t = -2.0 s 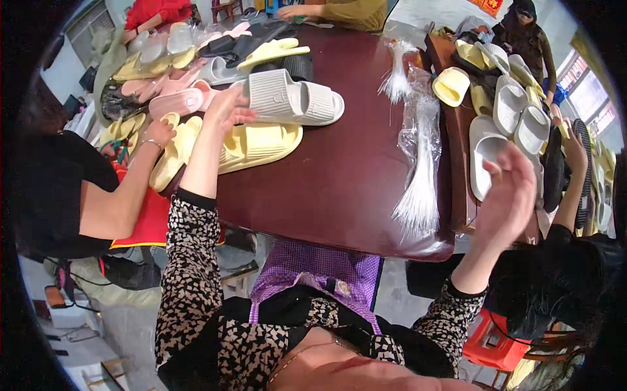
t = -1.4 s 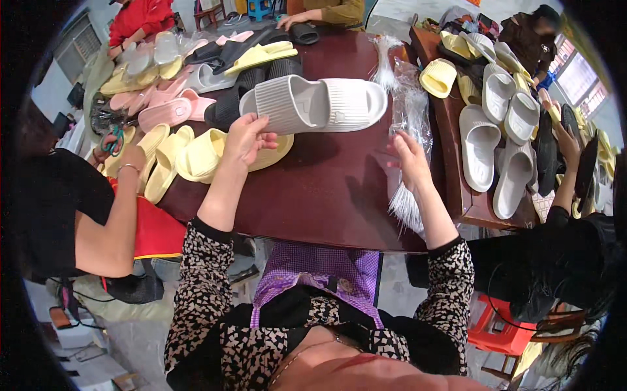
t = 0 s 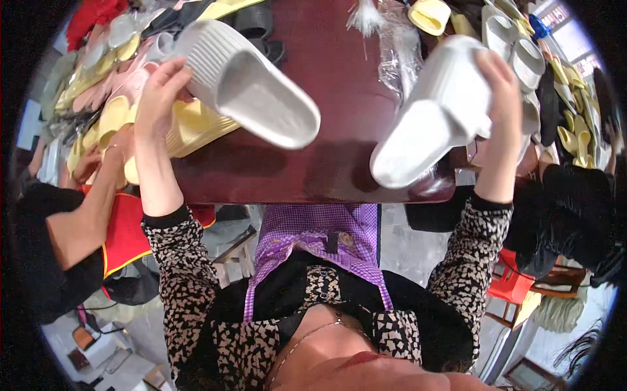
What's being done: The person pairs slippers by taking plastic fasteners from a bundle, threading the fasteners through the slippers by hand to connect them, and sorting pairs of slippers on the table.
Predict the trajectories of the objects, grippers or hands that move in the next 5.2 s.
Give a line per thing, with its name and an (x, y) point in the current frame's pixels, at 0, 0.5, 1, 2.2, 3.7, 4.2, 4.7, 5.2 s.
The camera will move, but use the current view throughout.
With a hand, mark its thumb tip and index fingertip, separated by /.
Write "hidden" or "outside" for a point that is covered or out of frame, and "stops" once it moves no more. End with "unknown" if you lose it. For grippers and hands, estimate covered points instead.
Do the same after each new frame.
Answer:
light gray ribbed slipper: (249, 85) (286, 93) stops
light gray ribbed slipper: (433, 112) (363, 93) stops
thin white plastic fastener: hidden hidden hidden (411, 109) (419, 110) (398, 128) (335, 143) (363, 126)
left hand: (189, 69)/(196, 60) (272, 67)/(275, 50) (337, 94)/(344, 80) (326, 102)/(334, 92) (414, 108)/(417, 99) (398, 115)/(398, 117) (324, 107)/(328, 105) (362, 123)/(368, 119)
right hand: (481, 53)/(474, 52) (424, 38)/(426, 32) (429, 112)/(418, 99) (423, 112)/(421, 109) (410, 115)/(413, 106) (411, 82)/(417, 65) (436, 64)/(438, 50) (432, 79)/(424, 76)

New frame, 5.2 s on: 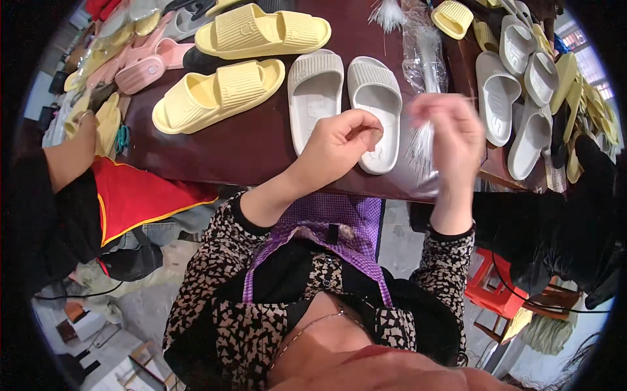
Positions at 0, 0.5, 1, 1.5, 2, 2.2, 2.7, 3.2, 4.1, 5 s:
light gray ribbed slipper: (315, 102) (315, 102) (315, 102) (315, 102) (315, 102) (315, 102) (315, 102) (315, 102) (327, 113) (334, 127)
light gray ribbed slipper: (376, 109) (376, 109) (377, 117) (376, 111) (376, 111) (376, 111) (376, 111) (388, 117) (388, 126) (387, 139)
thin white plastic fastener: (377, 137) (369, 175) (368, 123) (376, 110) (377, 126) (378, 124) (389, 101) (386, 88) (368, 100) (358, 50)
left hand: (377, 135)/(381, 132) (345, 178)/(347, 170) (357, 128)/(353, 125) (360, 124)/(353, 124) (367, 142)/(361, 140) (368, 142)/(363, 140) (369, 121)/(367, 117) (372, 119)/(369, 117) (346, 101)/(347, 97) (344, 67)/(347, 55)
right hand: (437, 109)/(431, 106) (428, 120)/(423, 116) (393, 107)/(391, 99) (404, 109)/(402, 105) (390, 124)/(387, 115) (388, 125)/(382, 111) (412, 87)/(412, 84) (400, 61)/(405, 63) (386, 45)/(385, 45) (370, 49)/(367, 50)

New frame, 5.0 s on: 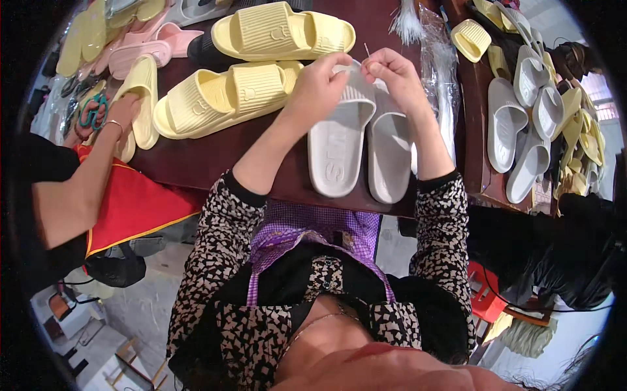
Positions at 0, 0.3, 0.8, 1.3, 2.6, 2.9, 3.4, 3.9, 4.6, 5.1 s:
light gray ribbed slipper: (339, 132) (334, 158) (337, 160) (335, 159) (333, 161) (333, 162) (333, 162) (332, 163) (331, 167) (330, 169)
light gray ribbed slipper: (390, 143) (388, 153) (387, 156) (385, 155) (382, 158) (383, 160) (383, 160) (382, 162) stops
thin white plastic fastener: (361, 65) (357, 76) (359, 81) (357, 82) (355, 82) (355, 84) (356, 86) (355, 89) stops
left hand: (348, 78)/(351, 68) (355, 86)/(359, 83) (347, 80)/(349, 80) (348, 79)/(348, 78) (344, 78)/(347, 81) (344, 78)/(348, 82) (346, 83)/(350, 85) (347, 86)/(351, 88) stops
right hand: (370, 64)/(367, 65) (367, 72)/(364, 72) (372, 94)/(371, 91) (373, 98)/(370, 94) (370, 96)/(367, 92) (368, 97)/(366, 93) (367, 97)/(364, 92) (366, 98)/(362, 94) (364, 96)/(361, 91) (362, 98)/(357, 93)

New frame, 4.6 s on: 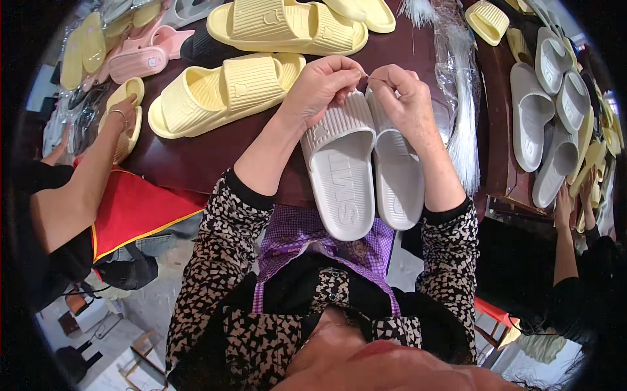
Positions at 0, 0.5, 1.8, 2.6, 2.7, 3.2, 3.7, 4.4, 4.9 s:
light gray ribbed slipper: (340, 165) (339, 168) (530, 53) (524, 58) stops
light gray ribbed slipper: (398, 161) (396, 163) (560, 83) (547, 92) stops
yellow ribbed slipper: (270, 24) (270, 24) (270, 24) (291, 34) (287, 39) (329, 50) (337, 64) (332, 117) (332, 117)
yellow ribbed slipper: (334, 30) (334, 30) (334, 30) (343, 44) (341, 47) (393, 61) (434, 82) (396, 129) (396, 129)
left hand: (358, 73)/(363, 75) (359, 80)/(363, 80) (304, 57)/(304, 52) (267, 23)/(258, 19) (270, 33)/(265, 34) (272, 61)/(275, 61) (284, 80)/(284, 76) (332, 63)/(335, 51) (354, 89)/(365, 81)
right hand: (378, 86)/(375, 80) (375, 88)/(370, 82) (574, 59)/(568, 56) (406, 137)/(404, 125) (392, 148)/(389, 136) (418, 107)/(410, 99) (468, 104)/(458, 104) (454, 77)/(450, 71) (455, 195)/(457, 188)

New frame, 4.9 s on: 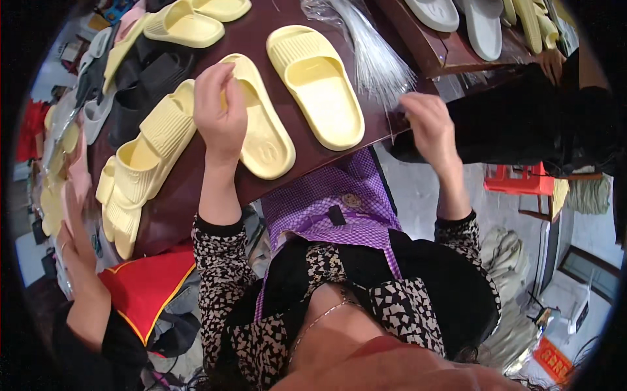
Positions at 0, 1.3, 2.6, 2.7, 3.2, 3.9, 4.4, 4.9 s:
yellow ribbed slipper: (315, 88) (315, 88) (315, 88) (315, 88) (315, 88) (315, 88) (315, 88) (303, 83)
thin white plastic fastener: (390, 125) (357, 98) (198, 151) (160, 177) (237, 141) (260, 157) (326, 174) (291, 108)
left hand: (230, 80)/(232, 66) (339, 92)/(347, 90) (233, 160)/(238, 160) (185, 172)/(193, 170) (215, 132)/(224, 129) (251, 167)/(254, 162) (284, 187)/(279, 184) (282, 120)/(274, 123)
right hand: (412, 109)/(408, 100) (365, 43)/(358, 23) outside outside (286, 44)/(257, 31) (376, 64)/(361, 55) (345, 95)/(332, 96) (323, 70)/(305, 65)

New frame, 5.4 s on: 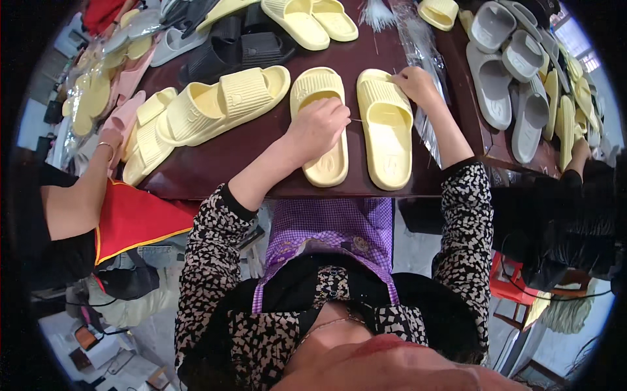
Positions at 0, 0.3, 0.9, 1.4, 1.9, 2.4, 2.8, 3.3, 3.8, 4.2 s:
yellow ribbed slipper: (321, 127) (315, 129) (315, 132) (319, 125) (339, 136) (340, 137) (339, 136) (332, 135) (328, 151) (338, 147)
yellow ribbed slipper: (385, 128) (391, 127) (395, 131) (391, 127) (394, 136) (395, 144) (393, 144) (390, 140) (388, 152) (394, 147)
thin white plastic fastener: (361, 120) (361, 119) (360, 114) (334, 55) (347, 58) (343, 70) (344, 70) (340, 68) (347, 76) (347, 77)
left hand: (345, 124)/(341, 120) (340, 120)/(339, 114) (346, 121)/(348, 116) (329, 75)/(328, 62) (342, 68)/(344, 64) (335, 69)/(338, 66) (337, 69)/(338, 67) (336, 68)/(338, 65) (343, 77)/(345, 75) (344, 79)/(346, 76)
right hand: (395, 77)/(398, 78) (379, 54)/(380, 55) (317, 59)/(319, 63) (344, 51)/(342, 54) (361, 57)/(354, 55) (352, 76)/(351, 76) (351, 75)/(352, 76) (351, 69)/(350, 69) (356, 78)/(356, 79) (355, 80)/(356, 83)

